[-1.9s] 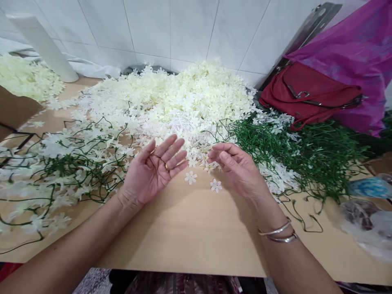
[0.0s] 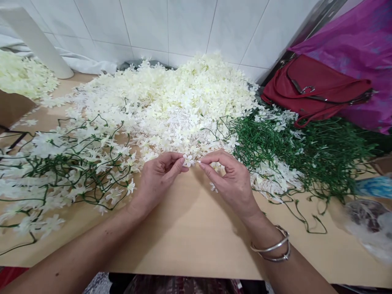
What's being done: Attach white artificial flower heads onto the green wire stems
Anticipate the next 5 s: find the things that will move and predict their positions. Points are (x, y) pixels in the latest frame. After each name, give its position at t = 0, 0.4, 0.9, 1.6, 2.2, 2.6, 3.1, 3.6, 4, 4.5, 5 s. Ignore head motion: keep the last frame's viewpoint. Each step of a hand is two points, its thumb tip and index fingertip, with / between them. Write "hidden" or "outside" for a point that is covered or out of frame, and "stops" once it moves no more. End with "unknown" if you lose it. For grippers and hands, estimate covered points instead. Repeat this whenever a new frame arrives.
white flower head: (189, 162) (197, 166) (199, 164) (201, 161) (223, 154) (216, 156) (195, 178) (195, 175) (207, 164) (200, 178) (198, 178)
green wire stem: hidden hidden hidden hidden hidden hidden hidden (204, 126) (183, 182) (179, 192) (175, 194)
left hand: (187, 159)/(185, 161) (191, 168)/(193, 166) (192, 167)/(196, 165) (177, 153)/(176, 144) (179, 157)/(181, 149) (174, 154)/(176, 152) (208, 141)/(218, 136) (198, 125)/(200, 125) (184, 169)/(182, 170) (188, 174)/(188, 177) (187, 173)/(188, 175)
right hand: (202, 163)/(200, 165) (196, 168)/(203, 168) (197, 167)/(203, 159) (204, 161)/(204, 162) (217, 154)/(221, 155) (212, 156)/(215, 159) (196, 177)/(196, 183) (196, 175)/(193, 179) (204, 164)/(204, 167) (199, 176)/(198, 173) (195, 178)/(197, 175)

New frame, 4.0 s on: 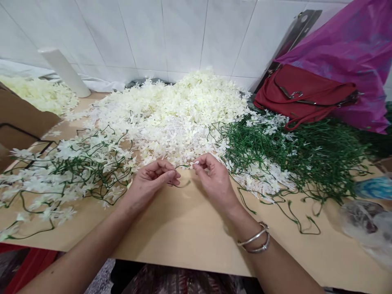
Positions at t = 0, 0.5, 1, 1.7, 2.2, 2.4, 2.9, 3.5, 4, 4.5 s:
white flower head: (196, 164) (187, 174) (186, 175) (185, 176) (183, 178) (183, 179) (183, 174) (184, 179) (184, 180) (187, 179)
green wire stem: (174, 180) (170, 188) (167, 190) (169, 195) (169, 199) (170, 199) stops
left hand: (174, 168)/(174, 169) (178, 172)/(179, 176) (178, 172)/(180, 174) (179, 177)/(181, 182) (180, 179)/(181, 187) (180, 179)/(181, 186) (180, 176)/(182, 183) (181, 179)/(181, 187) (182, 179)/(182, 188) (180, 178)/(182, 180)
right hand: (194, 165)/(195, 167) (185, 173)/(187, 172) (182, 175)/(186, 173) (182, 178)/(187, 178) (178, 179)/(186, 180) (177, 179)/(184, 180) (182, 176)/(185, 171) (179, 178)/(186, 178) (178, 180)/(186, 180) (206, 162)/(209, 163)

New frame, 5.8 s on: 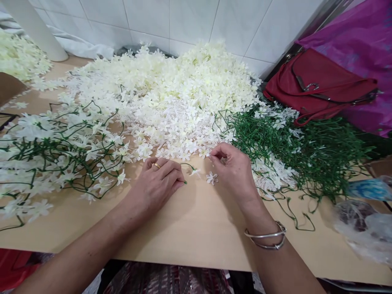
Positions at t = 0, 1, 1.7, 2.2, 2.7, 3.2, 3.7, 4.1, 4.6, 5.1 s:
white flower head: (196, 172) (188, 188) (190, 188) (190, 178) stops
green wire stem: (183, 165) (169, 190) (169, 191) (169, 177) stops
white flower head: (211, 178) (211, 178) (211, 178) (211, 178) (193, 163) (172, 158) (179, 164) (182, 166) (183, 166) (203, 153)
small white stamen pin: (209, 155) (194, 163) (185, 171) (211, 163) (201, 161) (187, 158) hidden hidden hidden hidden
left hand: (183, 178)/(181, 181) (181, 171)/(180, 170) (181, 172)/(180, 174) (178, 175)/(183, 174) (180, 171)/(184, 165) (170, 163)/(166, 166) (176, 169)/(172, 173) (179, 173)/(178, 178) (180, 174)/(180, 177) (172, 164)/(176, 161)
right hand: (213, 157)/(210, 160) (196, 163)/(197, 164) (188, 172)/(190, 174) (217, 167)/(211, 170) (196, 161)/(194, 160) (194, 159)/(189, 155) (187, 166)/(185, 172) (185, 169)/(186, 160) (185, 168)/(181, 157) (204, 154)/(207, 156)

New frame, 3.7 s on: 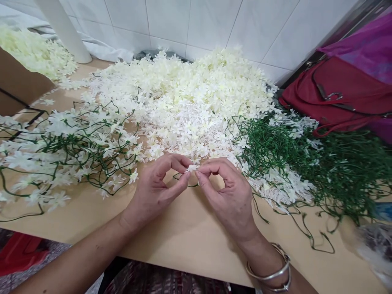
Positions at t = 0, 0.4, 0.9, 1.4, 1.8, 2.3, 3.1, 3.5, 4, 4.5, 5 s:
white flower head: (202, 182) (202, 182) (202, 182) (202, 182) (200, 185) (204, 188) (207, 191) (207, 190) (205, 191) stops
green wire stem: (178, 177) (178, 177) (178, 177) (178, 177) (185, 186) (184, 190) (186, 195) stops
white flower head: (193, 168) (195, 170) (196, 170) (219, 158) (211, 163) (204, 169) (199, 173) (201, 175) (201, 174) (195, 176) (193, 176)
left hand: (188, 173)/(185, 176) (192, 176)/(190, 181) (193, 178)/(192, 181) (184, 167)/(189, 164) (191, 170)/(194, 170) (188, 168)/(188, 169) (192, 174)/(195, 175) (192, 174)/(194, 173) (193, 175)/(194, 176) (193, 175)/(193, 177) (193, 174)/(190, 177)
right hand: (200, 170)/(198, 176) (198, 173)/(200, 164) (198, 172)/(195, 161) (218, 160)/(222, 161) (211, 162)/(214, 160) (202, 169)/(206, 168) (197, 174)/(201, 173) (200, 174)/(204, 175) (198, 175)/(203, 176) (195, 174)/(197, 177) (193, 174)/(195, 176)

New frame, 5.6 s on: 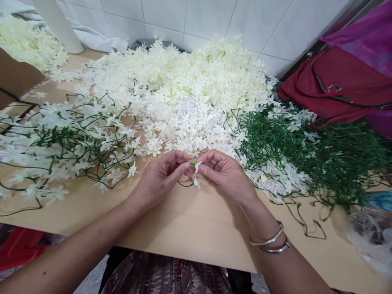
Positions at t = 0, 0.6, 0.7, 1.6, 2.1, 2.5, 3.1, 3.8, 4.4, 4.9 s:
white flower head: (197, 167) (195, 167) (194, 165) (196, 163) (198, 164) (191, 159) hidden hidden hidden hidden
green wire stem: hidden hidden hidden hidden hidden hidden hidden hidden (240, 134) (192, 153)
left hand: (192, 164)/(193, 162) (191, 164)/(190, 172) (192, 165)/(191, 172) (192, 160)/(190, 162) (197, 164)/(191, 168) (188, 157)/(184, 158) (146, 138)/(152, 127) (187, 145)/(181, 147) (195, 163)/(194, 164) (184, 141)/(194, 143)
right hand: (195, 165)/(199, 163) (191, 165)/(196, 167) (191, 165)/(197, 168) (211, 148)/(206, 151) (197, 168)/(198, 155) (207, 156)/(203, 151) (210, 155)/(206, 150) (201, 180)/(200, 183) (242, 131)/(241, 136) (192, 158)/(184, 158)

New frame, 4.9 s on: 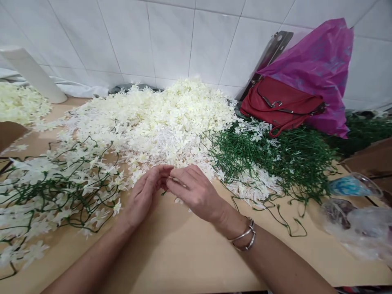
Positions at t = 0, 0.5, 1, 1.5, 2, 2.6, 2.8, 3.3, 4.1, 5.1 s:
green wire stem: (171, 180) (163, 183) (160, 181) (168, 182) (163, 176) (162, 182) (163, 183) (165, 183) hidden hidden
small white stamen pin: hidden hidden hidden (192, 160) (184, 165) (179, 170) (178, 172) (178, 172) (188, 162) (182, 167)
white flower head: hidden hidden hidden hidden hidden hidden hidden hidden (181, 197) (176, 172)
left hand: (163, 172)/(173, 169) (165, 170)/(164, 163) (161, 178)/(165, 176) (169, 175)/(171, 175) (169, 171)/(167, 165) (170, 173)/(168, 172) (171, 174)/(169, 173) (172, 175)/(172, 176) (179, 188)/(179, 190) (174, 174)/(172, 175)
right hand: (172, 184)/(165, 185) (191, 164)/(187, 167) (203, 160)/(200, 163) (193, 162)/(196, 163) (186, 167)/(186, 165) (181, 171)/(181, 169) (181, 172)/(181, 173) (184, 172)/(182, 175) (190, 164)/(190, 162) (178, 173)/(185, 166)

